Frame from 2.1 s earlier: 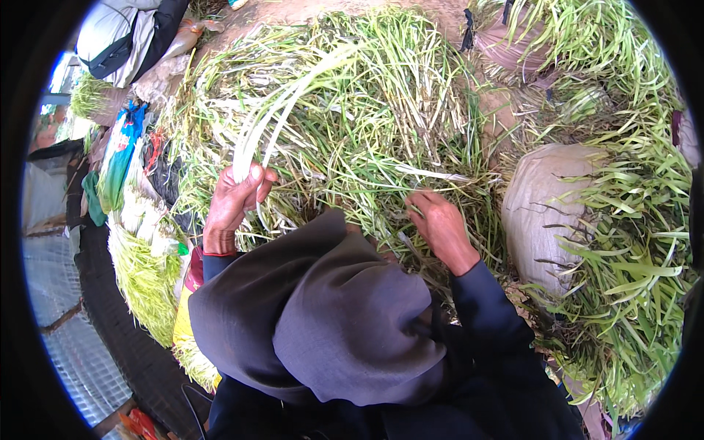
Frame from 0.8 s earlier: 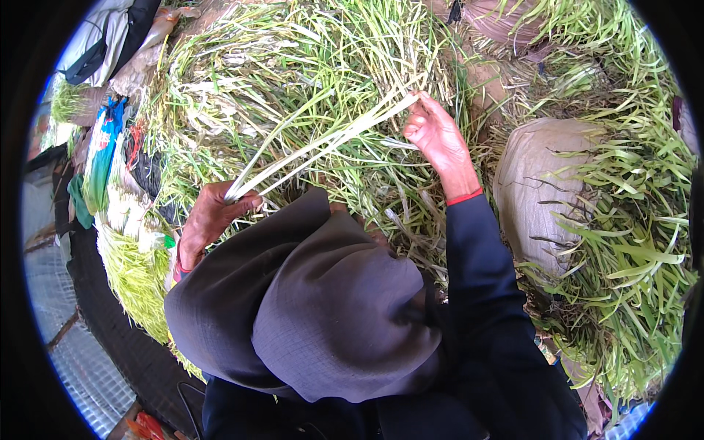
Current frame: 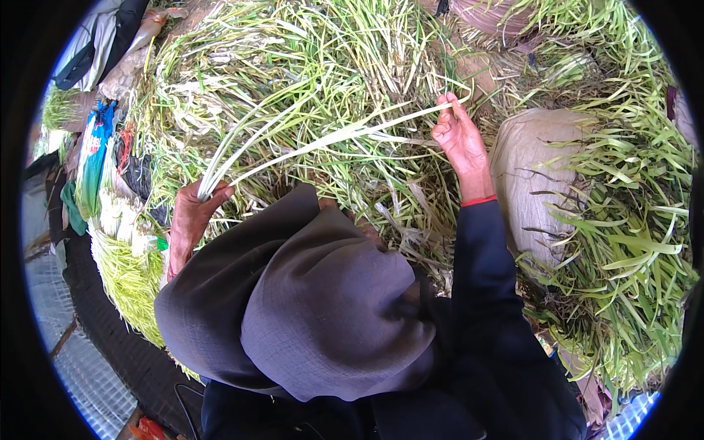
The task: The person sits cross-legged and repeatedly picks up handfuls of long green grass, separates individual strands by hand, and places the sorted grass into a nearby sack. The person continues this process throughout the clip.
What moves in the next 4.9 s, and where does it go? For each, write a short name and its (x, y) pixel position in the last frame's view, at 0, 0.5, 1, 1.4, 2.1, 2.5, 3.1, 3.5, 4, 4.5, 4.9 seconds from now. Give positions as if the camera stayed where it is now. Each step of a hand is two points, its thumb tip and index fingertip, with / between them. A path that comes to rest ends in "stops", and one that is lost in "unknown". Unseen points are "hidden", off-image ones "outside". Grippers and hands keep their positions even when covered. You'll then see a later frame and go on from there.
bunch of pale cleaned grass stalks: (242, 148) (235, 145) (235, 151) (179, 112) (233, 87) (237, 73) (277, 88) (272, 87) (300, 103) (311, 107) (291, 99)
long thin pale green stalk: (403, 140) (403, 140) (403, 140) (403, 140) (403, 140) (467, 81) (366, 106) (369, 113) (347, 128) (343, 125) (338, 128)
left hand: (231, 193)/(228, 194) (228, 188)/(226, 193) (223, 190)/(223, 198) (175, 146)/(191, 151) (231, 82)/(245, 82) (234, 81)/(259, 82) (288, 93)/(301, 105) (279, 92)/(301, 100) (329, 107)/(333, 117) (340, 118)/(341, 131) (316, 103)/(323, 108)
right hand: (456, 104)/(448, 94) (459, 89)/(448, 79) (476, 91)/(465, 83) (441, 129)/(440, 129) (427, 159)/(429, 151) (477, 156)/(469, 143) (385, 151)/(381, 145) (384, 148)/(374, 147) (363, 158)/(355, 159) (360, 138)/(346, 152) (371, 159)/(374, 172)

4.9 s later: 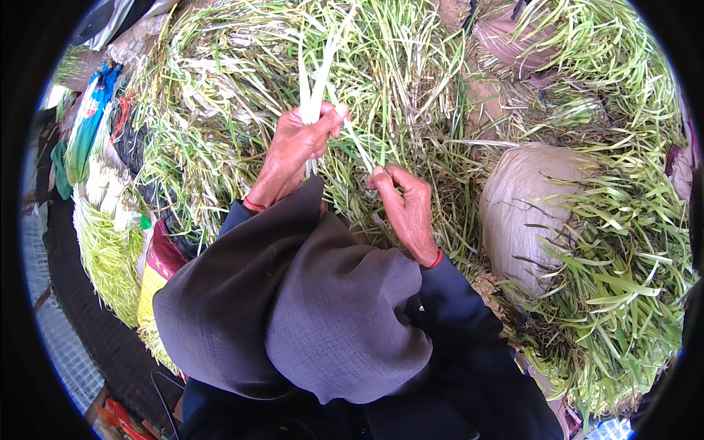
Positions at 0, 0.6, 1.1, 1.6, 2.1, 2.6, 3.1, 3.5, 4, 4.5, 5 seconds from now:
bunch of pale cleaned grass stalks: (311, 97) (235, 42) (285, 67) (291, 76) (261, 66) (264, 77) (249, 76) (218, 79) (242, 79) (250, 86) (261, 88)
long thin pale green stalk: (352, 134) (311, 89) (341, 130) (319, 104) (279, 65) (280, 67) (275, 58) hidden hidden hidden hidden
leafy green grass stalk: hidden hidden hidden hidden hidden (446, 75) (460, 60) (362, 166) hidden hidden hidden
pale green stalk with forked leaves: hidden hidden hidden hidden hidden hidden hidden hidden hidden (412, 52) (446, 72)
left hand: (336, 106)/(341, 112) (256, 40)/(269, 44) (307, 65)/(321, 73) (302, 82)/(327, 94) (286, 76)/(308, 94) (284, 85)/(305, 92) (270, 83)/(291, 89) (232, 74)/(255, 81) (262, 77)/(281, 89) (272, 83)/(287, 97) (291, 86)/(308, 94)
right hand: (381, 172)/(381, 184) (429, 210)/(433, 198) (361, 211)/(355, 200) (331, 171)/(335, 165) (430, 117)/(432, 117) (428, 101)/(431, 101) (449, 111)/(456, 97) (414, 221)/(409, 207) (412, 100)/(412, 100) (406, 72)/(411, 74) (443, 77)/(439, 71)

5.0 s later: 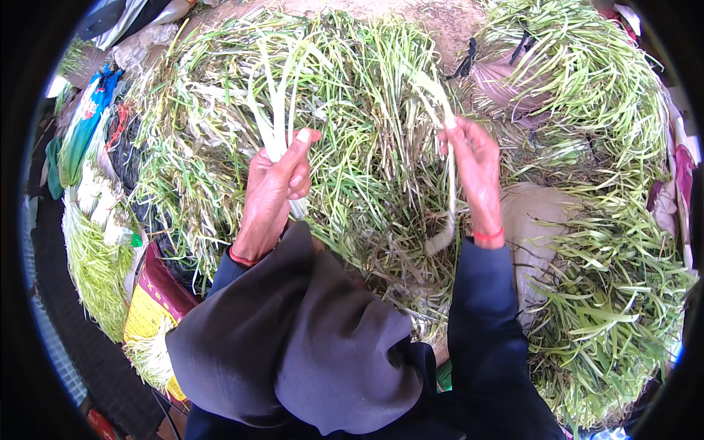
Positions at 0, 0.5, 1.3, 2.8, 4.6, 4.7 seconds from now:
bunch of pale cleaned grass stalks: (275, 130) (331, 168) (327, 161) (246, 99) (265, 120) (255, 118)
pale green stalk with forked leaves: (449, 123) (372, 186) (367, 178) (307, 158) (284, 127) (275, 124)
left hand: (305, 133)/(320, 140) (358, 184)/(359, 198) (351, 182)/(350, 189) (256, 104)/(267, 101) (263, 149)/(285, 174) (242, 147)/(267, 166)
right hand: (445, 128)/(442, 121) (377, 224)/(383, 210) (366, 200)/(356, 198) (446, 246)/(447, 248) (389, 131)/(394, 125) (389, 132)/(395, 125)

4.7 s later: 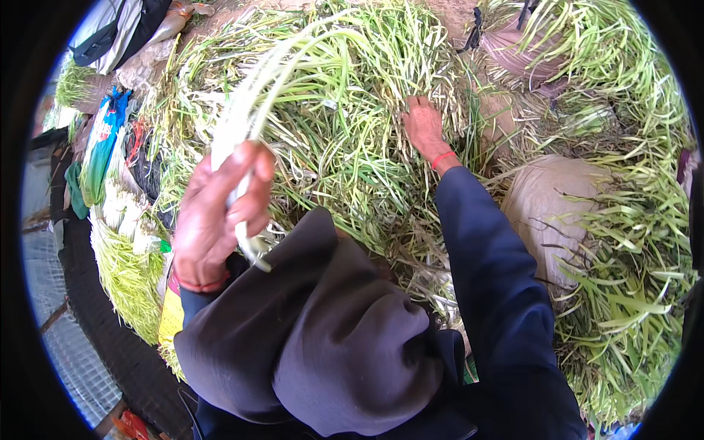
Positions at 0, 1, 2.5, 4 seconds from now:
bunch of pale cleaned grass stalks: (240, 119) (237, 111) (231, 125) (307, 128)
small handful of unsorted grass: (419, 79) (438, 87) hidden hidden
thin stalk with brown end: hidden hidden (372, 112) (369, 137)
left hand: (231, 149)/(258, 164) (246, 111)/(267, 119) (230, 122)/(265, 121) (339, 134)/(341, 137)
right hand: (403, 113)/(409, 105) (457, 123)/(448, 125) (384, 131)/(388, 125) (381, 156)/(376, 153)

